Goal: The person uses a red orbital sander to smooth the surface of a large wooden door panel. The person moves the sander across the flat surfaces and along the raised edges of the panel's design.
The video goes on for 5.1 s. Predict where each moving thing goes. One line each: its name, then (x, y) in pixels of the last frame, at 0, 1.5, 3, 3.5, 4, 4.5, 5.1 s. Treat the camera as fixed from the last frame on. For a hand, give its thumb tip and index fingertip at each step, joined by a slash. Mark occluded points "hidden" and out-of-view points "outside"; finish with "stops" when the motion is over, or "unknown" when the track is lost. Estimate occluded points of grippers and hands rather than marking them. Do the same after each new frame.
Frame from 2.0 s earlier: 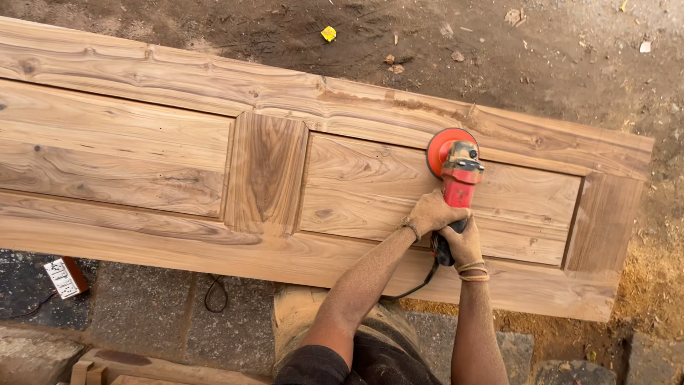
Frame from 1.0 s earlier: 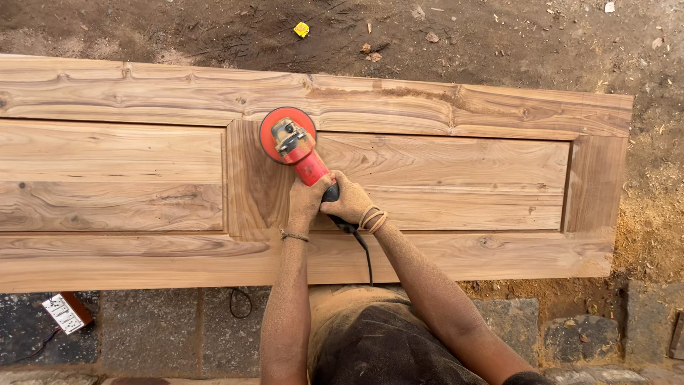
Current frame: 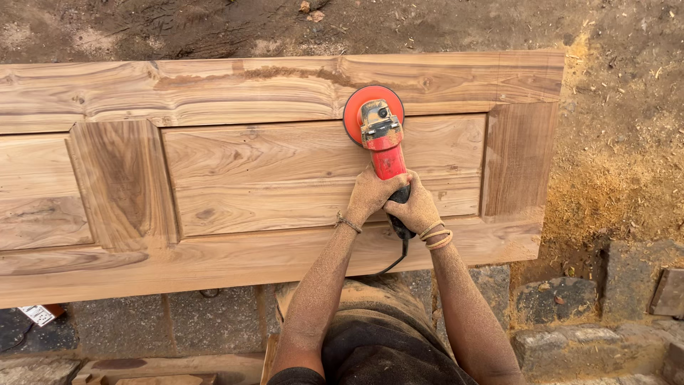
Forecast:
red corded orbital sander: (385, 145) (355, 153) (498, 141) (594, 146) (514, 144) (520, 143) (537, 147)
left hand: (409, 178)/(392, 163) (372, 189)/(358, 181) (523, 173)/(492, 164) (607, 183)/(572, 173) (541, 176)/(512, 167) (547, 175)/(512, 167) (557, 181)/(514, 168)
right hand: (385, 202)/(402, 174) (349, 209)/(360, 190) (491, 194)/(505, 171) (567, 189)/(576, 179) (501, 195)/(510, 175) (507, 192)/(516, 176) (515, 192)/(522, 181)

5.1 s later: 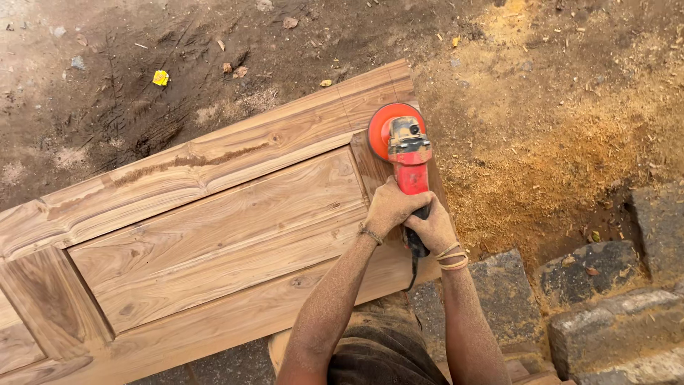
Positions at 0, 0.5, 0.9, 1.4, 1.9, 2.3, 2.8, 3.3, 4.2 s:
red corded orbital sander: (411, 161) (348, 175) (275, 198) (414, 139) (370, 157) (330, 175) (410, 149) (355, 158) (52, 258)
left hand: (432, 195)/(401, 187) (374, 204)/(359, 192) (304, 221)/(302, 218) (432, 174)/(404, 166) (391, 192)/(367, 182) (353, 205)/(334, 196) (427, 185)/(410, 180) (372, 195)/(353, 184) (69, 267)/(85, 258)
right hand: (403, 214)/(415, 197) (354, 228)/(366, 202) (298, 250)/(306, 215) (402, 193)/(414, 176) (367, 212)/(379, 195) (334, 230)/(346, 208) (400, 204)/(415, 186) (351, 210)/(363, 192) (99, 287)/(100, 255)

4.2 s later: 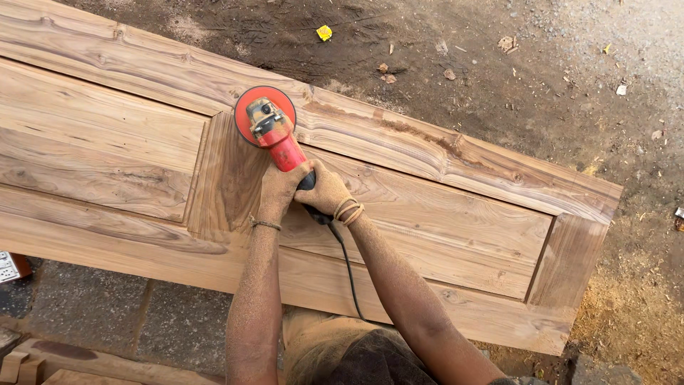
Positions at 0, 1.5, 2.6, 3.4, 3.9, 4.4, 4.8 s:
red corded orbital sander: (280, 142) (481, 200) (465, 203) (331, 154) (356, 139) (223, 96) (259, 103)
left hand: (310, 164)/(301, 161) (505, 232)/(479, 219) (475, 237)/(451, 222) (355, 185)/(341, 177) (372, 177)/(355, 159) (256, 122)/(249, 112) (288, 128)/(281, 119)
right hand: (296, 194)/(306, 166) (480, 249)/(487, 228) (442, 242)/(452, 232) (329, 213)/(346, 184) (338, 192)/(356, 168) (242, 159)/(253, 101) (276, 163)/(288, 108)

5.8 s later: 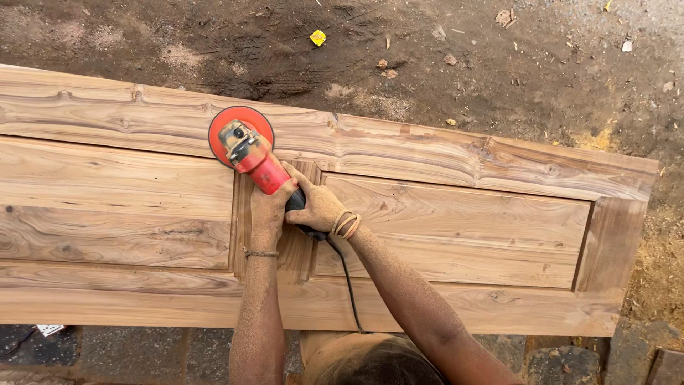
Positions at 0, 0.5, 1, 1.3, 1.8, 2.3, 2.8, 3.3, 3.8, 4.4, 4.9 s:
red corded orbital sander: (258, 163) (366, 150) (441, 164) (483, 171) (541, 214) (545, 234) (467, 227) (392, 183) (341, 155) (360, 169) (371, 165)
left hand: (294, 181)/(283, 170) (393, 177)/(373, 165) (469, 193)/(444, 180) (507, 200)/(483, 188) (560, 245)/(536, 233) (564, 275)/(537, 248) (484, 264)/(456, 238) (418, 216)/(388, 198) (373, 183)/(362, 174) (389, 197)/(355, 188) (399, 194)/(384, 187)
right hand: (288, 218)/(290, 162) (376, 206)/(391, 155) (448, 218)/(464, 173) (487, 224)/(503, 180) (534, 262)/(552, 225) (523, 295)/(540, 252) (453, 291)/(466, 257) (385, 242)/(402, 209) (355, 212)/(362, 175) (364, 231)/(377, 186) (379, 224)/(393, 179)

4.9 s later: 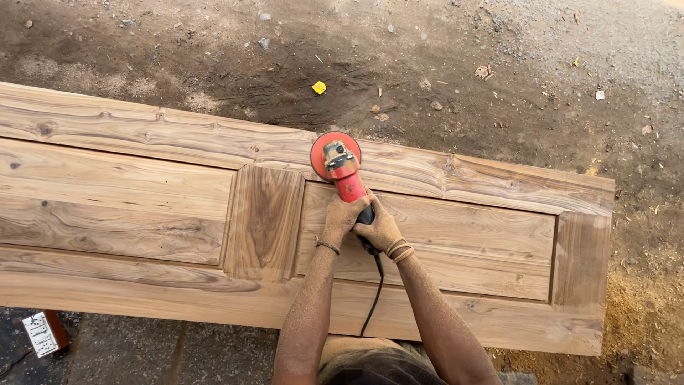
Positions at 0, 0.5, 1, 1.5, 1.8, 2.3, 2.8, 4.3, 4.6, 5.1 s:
red corded orbital sander: (346, 175) (412, 186) (470, 198) (551, 218) (596, 240) (510, 197) (370, 177) (328, 175) (380, 174) (436, 183)
left hand: (369, 199)/(359, 196) (433, 211)/(408, 207) (492, 225)/(467, 214) (566, 248)/(531, 236) (605, 276)/(563, 254) (524, 234)/(486, 218) (391, 201)/(364, 195) (356, 194)/(336, 193) (408, 199)/(384, 192) (463, 207)/(436, 198)
right hand: (352, 226)/(366, 188) (412, 235)/(429, 201) (473, 249)/(487, 214) (542, 262)/(558, 236) (580, 277)/(592, 263) (495, 241)/(503, 229) (371, 228)/(377, 201) (342, 225)/(350, 187) (385, 225)/(399, 189) (440, 231)/(452, 199)

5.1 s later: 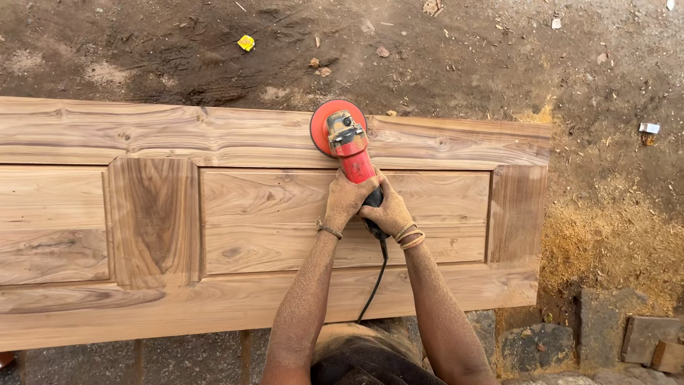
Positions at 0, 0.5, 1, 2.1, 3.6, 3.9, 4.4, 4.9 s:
red corded orbital sander: (353, 152) (435, 149) (514, 159) (339, 148) (483, 151) (533, 155) (552, 165) (548, 151)
left hand: (381, 177)/(357, 168) (459, 177)/(428, 167) (529, 191)/(494, 177) (362, 178)/(335, 168) (512, 177)/(483, 167) (554, 184)/(516, 175) (568, 195)/(525, 185) (562, 181)/(519, 171)
right hand: (359, 206)/(373, 167) (434, 203)/(451, 165) (502, 206)/(519, 181) (338, 204)/(349, 169) (482, 201)/(497, 167) (527, 203)/(541, 175) (542, 210)/(553, 187) (539, 196)/(547, 172)

